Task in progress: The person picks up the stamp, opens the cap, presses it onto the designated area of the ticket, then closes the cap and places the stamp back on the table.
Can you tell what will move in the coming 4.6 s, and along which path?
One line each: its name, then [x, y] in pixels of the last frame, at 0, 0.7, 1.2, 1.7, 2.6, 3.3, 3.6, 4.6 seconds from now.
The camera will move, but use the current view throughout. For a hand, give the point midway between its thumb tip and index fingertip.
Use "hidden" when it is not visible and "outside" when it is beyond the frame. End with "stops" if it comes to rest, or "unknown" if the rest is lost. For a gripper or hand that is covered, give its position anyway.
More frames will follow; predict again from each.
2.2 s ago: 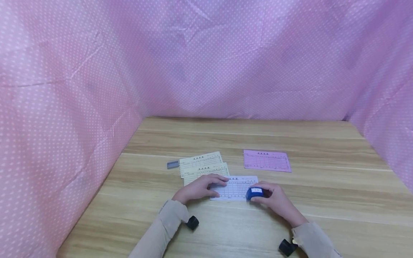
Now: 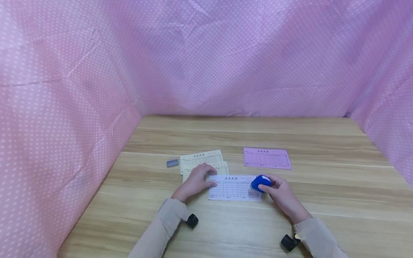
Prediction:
white paper ticket: [234, 188] [234, 186] [233, 185] [232, 178] [235, 180] [236, 171] [238, 165] [253, 152]
left hand: [215, 181] [214, 183] [215, 180] [213, 177] [211, 182] [212, 176] [216, 170] [235, 157]

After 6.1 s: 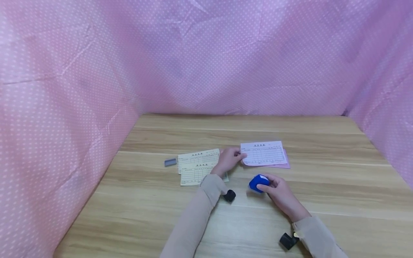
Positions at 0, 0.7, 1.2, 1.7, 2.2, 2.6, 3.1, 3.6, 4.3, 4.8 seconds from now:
left hand: [244, 158] [246, 159] [245, 157] [244, 156] [244, 157] [243, 157] [246, 152] [245, 151] [238, 157] [229, 160]

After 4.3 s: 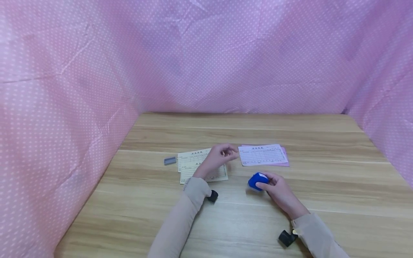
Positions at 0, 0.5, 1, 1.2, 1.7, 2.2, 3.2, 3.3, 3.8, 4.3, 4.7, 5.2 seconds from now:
yellow paper ticket: [214, 173] [214, 173] [214, 173] [214, 173] [214, 173] [214, 173] [214, 173] [203, 174] [203, 174] [204, 171] stops
small grey stamp cap: [170, 161] [170, 161] [170, 161] [170, 161] [170, 161] [164, 161] [160, 160] stops
left hand: [238, 155] [229, 158] [208, 159] [202, 159] [196, 162] [190, 165] [188, 166] [187, 167] [187, 168] [187, 168] [188, 166] [189, 164]

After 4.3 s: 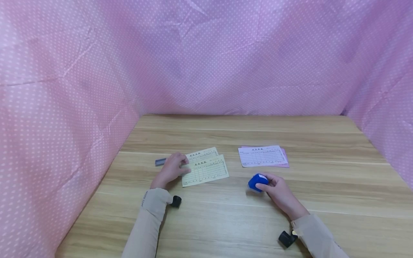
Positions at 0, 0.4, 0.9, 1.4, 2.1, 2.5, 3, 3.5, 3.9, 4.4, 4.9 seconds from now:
yellow paper ticket: [205, 171] [206, 169] [206, 170] [210, 170] [216, 173] [221, 176] [225, 179] [228, 182] [230, 184] [230, 185] [231, 189]
left hand: [187, 170] [189, 167] [190, 165] [194, 166] [199, 168] [203, 171] [206, 174] [210, 177] [213, 179] [213, 180] [215, 175]

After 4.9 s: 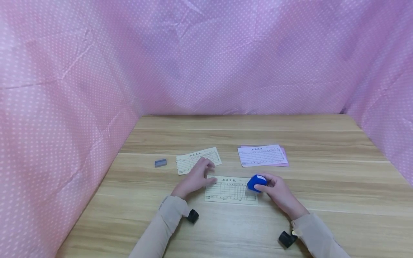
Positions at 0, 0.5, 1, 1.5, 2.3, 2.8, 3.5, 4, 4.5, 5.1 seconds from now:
blue stamp: [257, 183] [257, 183] [257, 183] [257, 183] [255, 185] [253, 187] stops
left hand: [215, 176] [224, 186] [224, 189] [227, 190] stops
right hand: [253, 182] [254, 182] [254, 182] [254, 182] [251, 185] [248, 189] [246, 193] stops

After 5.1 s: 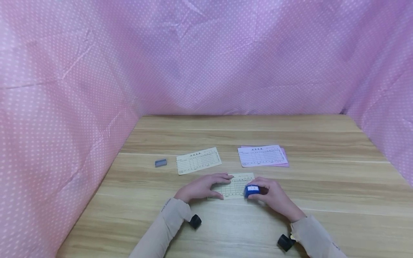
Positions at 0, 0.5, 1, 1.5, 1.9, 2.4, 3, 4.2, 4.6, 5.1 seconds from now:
right hand: [246, 194] [246, 195] [247, 194] [247, 195] [247, 195] [247, 195] [247, 195] [253, 183] stops

